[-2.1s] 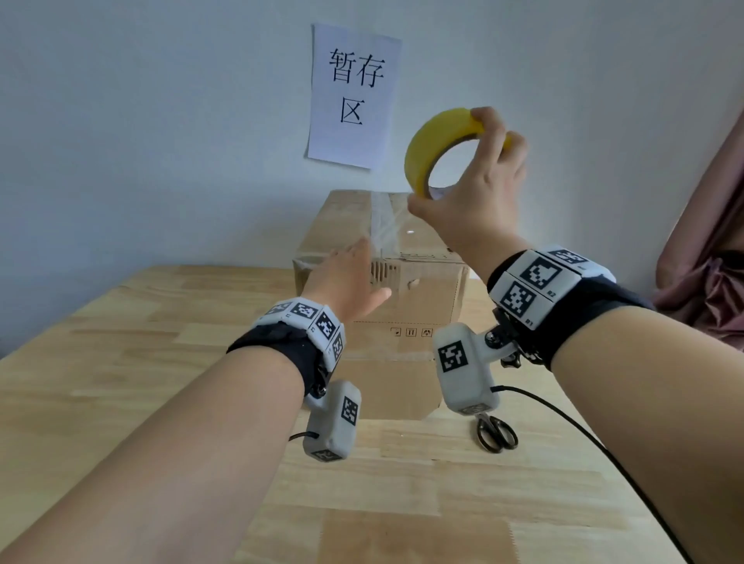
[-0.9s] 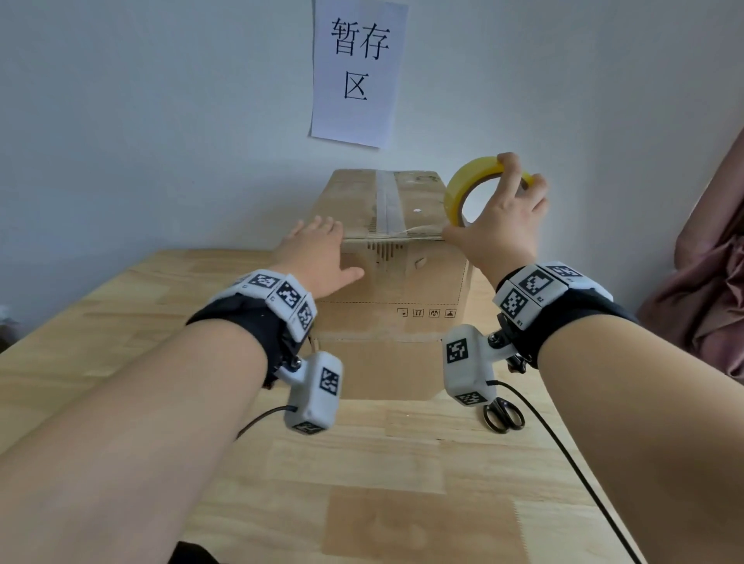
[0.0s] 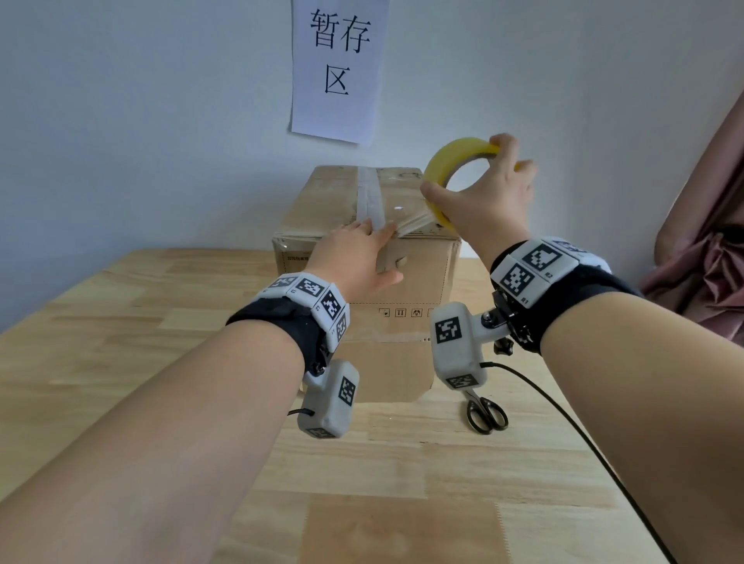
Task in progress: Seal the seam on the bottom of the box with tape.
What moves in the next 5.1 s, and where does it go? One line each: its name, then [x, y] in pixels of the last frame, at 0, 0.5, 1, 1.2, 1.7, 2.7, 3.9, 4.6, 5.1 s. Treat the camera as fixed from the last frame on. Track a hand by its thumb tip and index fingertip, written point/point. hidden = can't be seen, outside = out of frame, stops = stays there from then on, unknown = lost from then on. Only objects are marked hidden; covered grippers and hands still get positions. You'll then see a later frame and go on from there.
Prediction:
brown cardboard box: [367, 277] [367, 277] [367, 277] [367, 277] [367, 277] [367, 277] [367, 277] [367, 277] [348, 282]
yellow roll of packing tape: [468, 184] [494, 211] [494, 197] [498, 224] [500, 230] [496, 248] [489, 291] [450, 327] [450, 327]
left hand: [402, 269]/[393, 216] [402, 268]/[395, 219] [405, 261]/[391, 224] [402, 266]/[394, 219] [423, 282]/[420, 223] [423, 257]/[420, 237] [427, 251]/[435, 224] [418, 253]/[425, 236] [328, 250]/[324, 225]
right hand: [429, 184]/[488, 142] [455, 217]/[511, 171] [459, 207]/[518, 161] [465, 232]/[522, 191] [463, 233]/[523, 198] [468, 203]/[519, 212] [489, 241]/[512, 262] [457, 257]/[441, 219] [431, 247]/[425, 239]

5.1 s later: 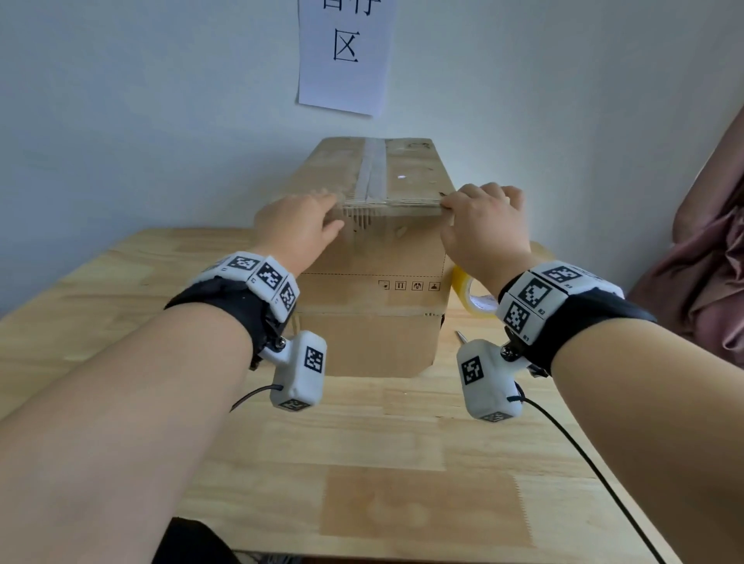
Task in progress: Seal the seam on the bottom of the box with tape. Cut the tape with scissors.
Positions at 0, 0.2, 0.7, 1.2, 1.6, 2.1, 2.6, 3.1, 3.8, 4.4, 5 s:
brown cardboard box: [367, 250] [371, 249] [344, 248] [331, 248] stops
yellow roll of packing tape: [481, 283] [481, 283] [481, 283] [429, 330] [445, 330] [434, 325] [425, 322] [427, 326] [442, 320] [435, 324] [425, 323]
black-handled scissors: [475, 357] [475, 357] [475, 357] [475, 357] [475, 357] [478, 347] [470, 280] [468, 271] [468, 260] [485, 274] [479, 267]
left hand: [344, 219]/[339, 194] [364, 225]/[352, 185] [343, 232]/[351, 190] [398, 275]/[375, 271] [417, 305]/[398, 303] [424, 294]/[391, 285] [417, 273]/[398, 280] [430, 271]/[406, 301] [408, 266]/[408, 275] [402, 266]/[411, 270] [396, 272]/[403, 275]
right hand: [452, 215]/[445, 208] [454, 230]/[450, 191] [417, 237]/[410, 202] [456, 280]/[451, 292] [506, 365]/[507, 376] [473, 357]/[490, 340] [445, 294]/[450, 283] [443, 276]/[441, 281] [456, 281]/[464, 268] [473, 298]/[467, 286] [464, 288]/[459, 279]

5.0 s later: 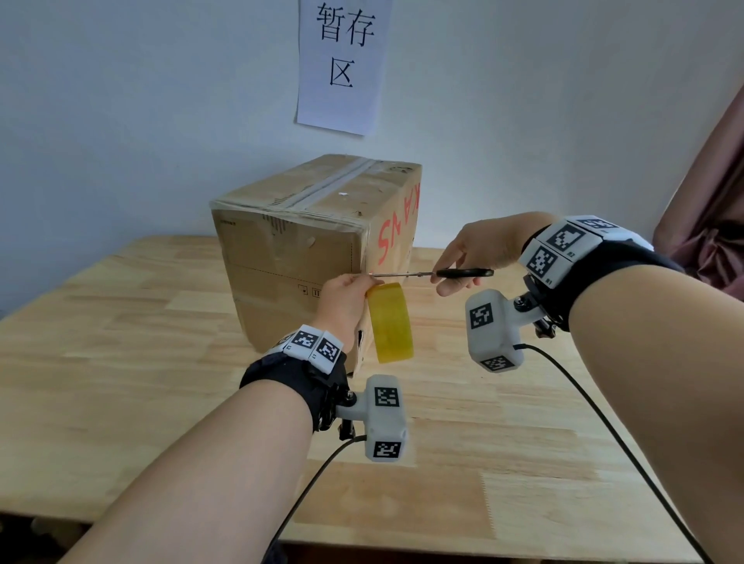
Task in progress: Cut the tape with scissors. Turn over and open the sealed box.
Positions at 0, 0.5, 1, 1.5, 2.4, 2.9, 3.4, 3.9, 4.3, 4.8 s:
yellow roll of packing tape: [389, 322] [398, 317] [401, 318] [392, 321] [434, 364] [432, 375] [443, 379] [432, 379] stops
black-handled scissors: [434, 273] [432, 274] [435, 283] [432, 286] [509, 378] [498, 384] [487, 385] stops
left hand: [373, 279]/[379, 282] [388, 281]/[387, 287] [405, 288]/[379, 283] [391, 293]/[378, 289] [449, 372]/[451, 344] [466, 385]/[465, 382] [471, 378]/[476, 343] [415, 307]/[429, 290] [328, 256]/[325, 219] [314, 236]/[314, 199]
right hand: [428, 293]/[428, 286] [429, 294]/[429, 282] [431, 302]/[431, 288] [428, 304]/[428, 291] [484, 378]/[516, 383] [501, 398]/[517, 402] [513, 369]/[509, 366] [455, 315]/[462, 292] [352, 267]/[379, 216] [341, 243]/[349, 211]

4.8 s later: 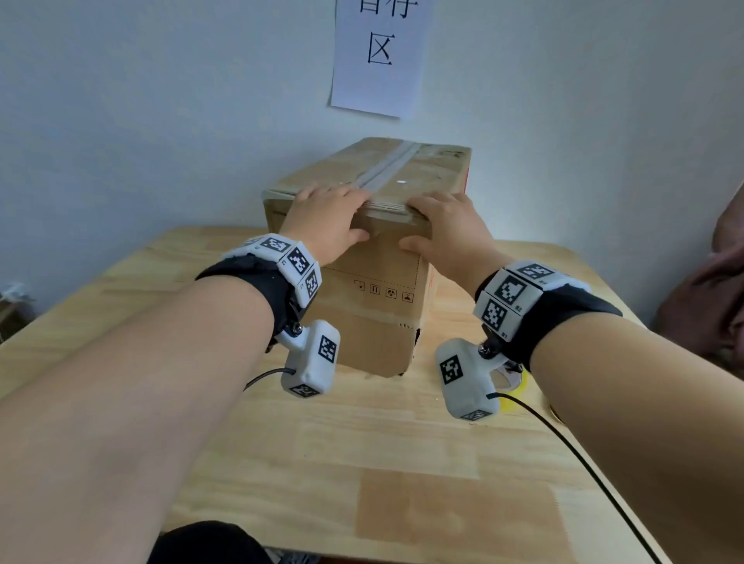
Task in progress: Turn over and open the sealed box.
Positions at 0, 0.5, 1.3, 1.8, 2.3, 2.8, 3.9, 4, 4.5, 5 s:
brown cardboard box: [370, 249] [401, 258] [405, 263] stops
left hand: [371, 231]/[369, 190] [438, 227]/[424, 213] [322, 229]/[325, 212] [311, 218]/[326, 219] [309, 233]/[324, 211] [318, 224]/[324, 214] [334, 215]/[330, 217] [340, 220]/[331, 216] [373, 216]/[336, 212] [377, 219]/[356, 212]
right hand: [402, 238]/[409, 203] [478, 243]/[473, 209] [359, 209]/[352, 207] [374, 252]/[360, 249] [365, 220]/[362, 221] [357, 213]/[360, 217] [334, 227]/[345, 212] [343, 215]/[362, 215] [401, 213]/[422, 224] [402, 232]/[416, 219]

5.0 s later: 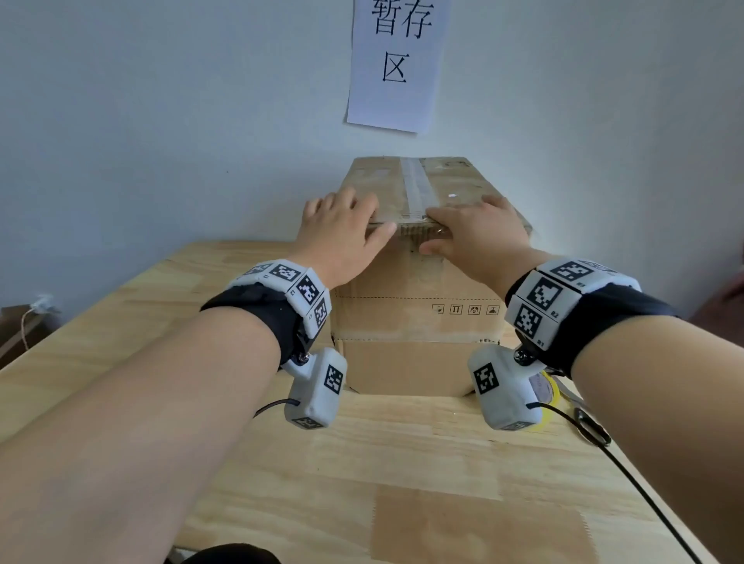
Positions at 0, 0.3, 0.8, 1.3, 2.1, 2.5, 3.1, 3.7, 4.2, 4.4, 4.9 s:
left hand: [393, 226]/[372, 219] [424, 233]/[411, 214] [471, 218]/[452, 221] [495, 220]/[469, 208] [519, 227]/[496, 219] [526, 228]/[497, 221] [519, 227]/[503, 215] [513, 225]/[503, 213] [505, 226]/[504, 212] stops
right hand: [419, 238]/[432, 227] [430, 227]/[437, 226] [470, 253]/[479, 178] [504, 248]/[544, 191] [526, 258]/[522, 255] [542, 259]/[539, 266] [554, 256]/[545, 237] [513, 246]/[518, 221] [511, 250]/[510, 226] [507, 248]/[505, 232] [505, 277]/[510, 277]

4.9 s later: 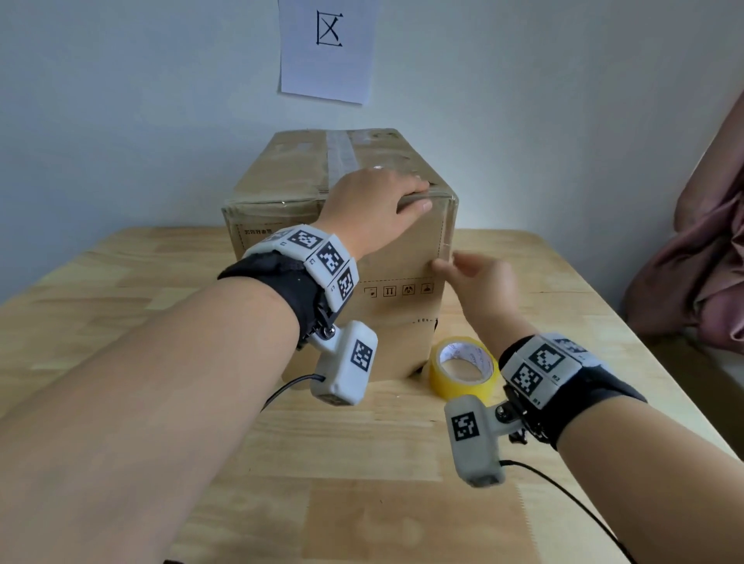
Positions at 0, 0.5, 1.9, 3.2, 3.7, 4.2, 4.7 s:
brown cardboard box: [342, 250] [342, 250] [324, 162] [272, 52] [325, 254] [334, 253] [324, 247]
left hand: [427, 199]/[427, 182] [414, 200]/[422, 183] [239, 280]/[212, 244] [174, 137]/[166, 127] [247, 257]/[210, 254] [267, 215]/[274, 164] [193, 200]/[228, 158]
right hand: [435, 253]/[443, 253] [436, 194]/[444, 159] [367, 235]/[406, 225] [390, 143]/[417, 115] [398, 265]/[412, 249] [327, 215]/[334, 148] [256, 222]/[276, 209]

